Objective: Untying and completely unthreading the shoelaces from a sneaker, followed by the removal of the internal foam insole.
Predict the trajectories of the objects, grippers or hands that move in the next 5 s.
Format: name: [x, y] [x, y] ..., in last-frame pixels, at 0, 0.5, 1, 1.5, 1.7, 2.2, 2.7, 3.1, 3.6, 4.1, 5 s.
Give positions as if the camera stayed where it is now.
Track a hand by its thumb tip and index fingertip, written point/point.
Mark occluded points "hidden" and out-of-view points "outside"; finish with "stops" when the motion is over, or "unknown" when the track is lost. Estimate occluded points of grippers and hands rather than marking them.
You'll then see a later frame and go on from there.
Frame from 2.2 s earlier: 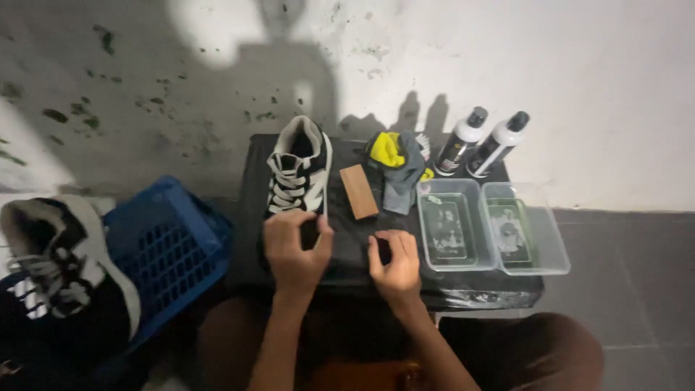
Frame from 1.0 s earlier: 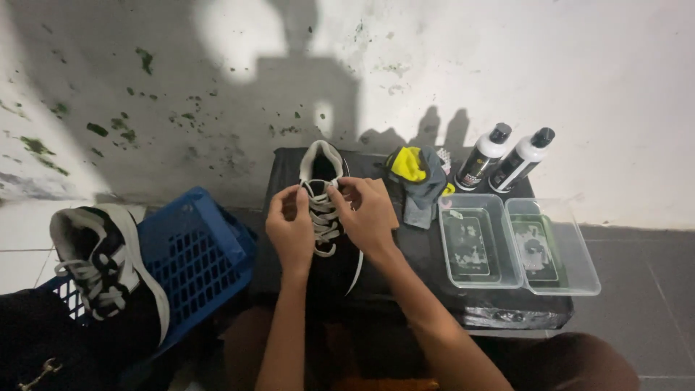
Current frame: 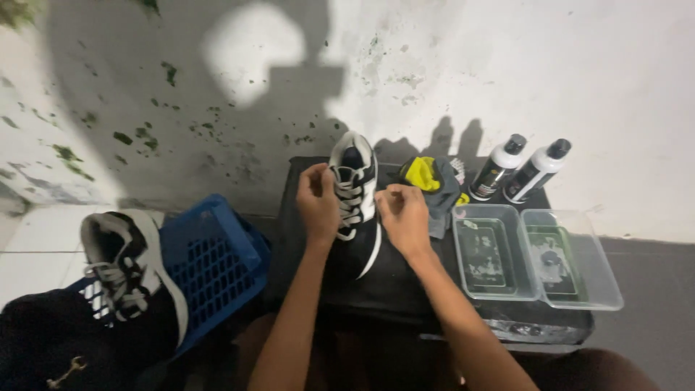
left hand: [327, 172]/[326, 167] [344, 169]/[337, 163] [334, 173]/[330, 163] [341, 167]/[337, 168] [332, 165]/[335, 166] [339, 166]/[336, 170] [312, 165]/[307, 157] [311, 162]/[310, 164] [329, 161]/[316, 159] [345, 167]/[332, 160] [331, 166]/[340, 198]
right hand: [379, 194]/[392, 192] [372, 173]/[381, 173] [372, 171]/[372, 181] [366, 169]/[372, 174] [373, 173]/[367, 175] [372, 173]/[373, 168] [375, 161]/[375, 159] [382, 156]/[373, 164] [357, 167]/[380, 149] [384, 132]/[381, 126] [373, 184]/[373, 183]

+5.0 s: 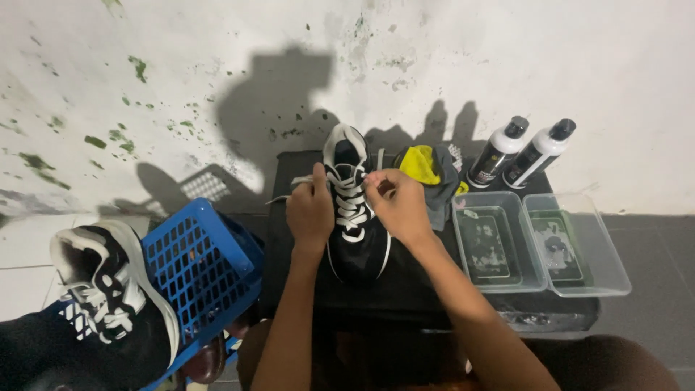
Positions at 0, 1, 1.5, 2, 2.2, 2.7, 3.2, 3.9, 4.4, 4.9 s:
left hand: [319, 167]/[330, 200] [327, 176]/[333, 167] [341, 180]/[328, 176] [334, 181]/[327, 170] [340, 182]/[328, 171] [340, 187]/[327, 172] [340, 187]/[326, 170] [340, 183]/[326, 170] [341, 184]/[325, 171] [340, 188]/[328, 173]
right hand: [365, 184]/[366, 182] [344, 185]/[352, 170] [341, 175]/[343, 172] [362, 177]/[360, 170] [361, 175]/[363, 169] [359, 178]/[360, 176] [376, 169]/[385, 190] [351, 173]/[358, 175] [361, 169]/[364, 166] [351, 178]/[361, 158]

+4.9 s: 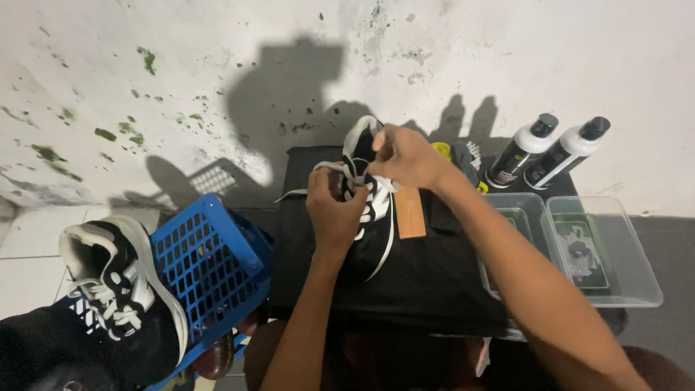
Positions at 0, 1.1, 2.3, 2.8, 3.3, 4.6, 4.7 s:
white shoelace: [366, 192] [374, 186] [375, 180] [369, 181] [366, 179] [372, 175] [371, 176]
left hand: [354, 188]/[342, 172] [370, 184]/[375, 185] [370, 183]/[372, 197] [369, 187]/[375, 183] [368, 184]/[372, 186] [371, 185]/[377, 182] [371, 186]/[376, 182]
right hand: [365, 177]/[376, 156] [384, 187]/[382, 186] [382, 174]/[383, 174] [377, 173]/[384, 174] [376, 180]/[387, 173] [372, 165]/[361, 165] [375, 172]/[373, 175]

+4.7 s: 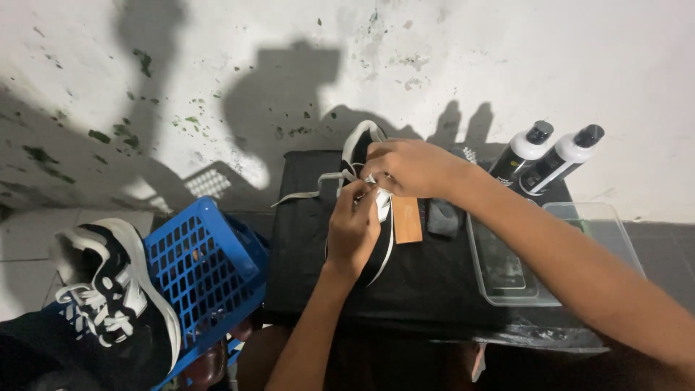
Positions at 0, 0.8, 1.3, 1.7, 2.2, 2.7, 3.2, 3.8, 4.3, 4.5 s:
right hand: [375, 177]/[373, 181] [377, 175]/[368, 178] [390, 160]/[376, 139] [383, 171]/[378, 170] [385, 180]/[374, 181] [390, 147]/[391, 145] [391, 171]/[386, 167] [392, 174]/[378, 171] [394, 154]/[385, 150] [385, 162]/[374, 160]

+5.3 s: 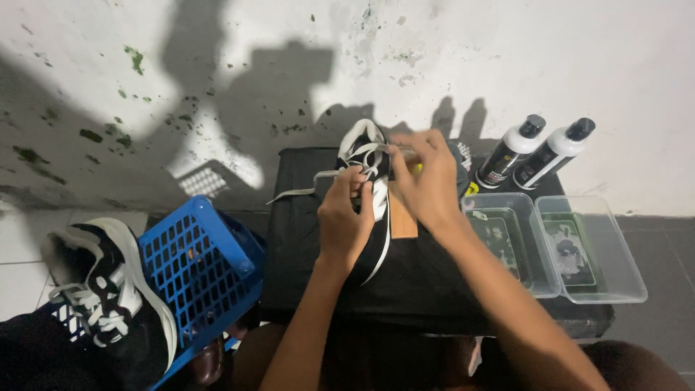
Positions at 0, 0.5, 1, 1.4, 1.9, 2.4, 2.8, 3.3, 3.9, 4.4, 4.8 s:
white shoelace: [368, 173] [368, 176] [368, 175] [370, 179] [368, 180] [371, 187] [372, 185] [378, 189] [372, 190] [356, 196] [350, 204]
left hand: [367, 182]/[362, 173] [369, 189]/[361, 178] [367, 186]/[363, 184] [367, 184]/[363, 184] [364, 184]/[364, 187] [370, 187]/[362, 190] [368, 183]/[362, 192] [368, 183]/[363, 195] [359, 183]/[354, 195] [338, 180]/[336, 180] [328, 175]/[334, 182]
right hand: [390, 150]/[389, 142] [377, 180]/[377, 179] [376, 189]/[375, 168] [386, 203]/[377, 205] [383, 191]/[374, 174] [374, 220]/[371, 213] [372, 181]/[374, 196] [392, 191]/[394, 213] [382, 197]/[387, 196] [357, 165]/[352, 167] [348, 187]/[352, 180]

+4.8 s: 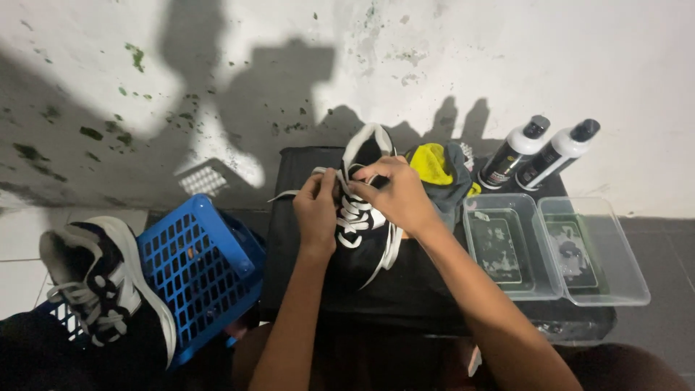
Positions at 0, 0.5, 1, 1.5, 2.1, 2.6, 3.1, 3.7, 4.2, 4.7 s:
left hand: [330, 173]/[337, 180] [337, 173]/[338, 177] [355, 184]/[338, 176] [352, 189]/[343, 176] [352, 190]/[337, 178] [350, 190]/[336, 180] stops
right hand: [351, 186]/[355, 179] [358, 180]/[357, 182] [349, 174]/[358, 182] [359, 176]/[363, 184] [352, 177]/[356, 184] [348, 172]/[357, 183] [356, 172]/[361, 182] [370, 169]/[369, 176] [379, 149]/[373, 164] [350, 176]/[349, 174]

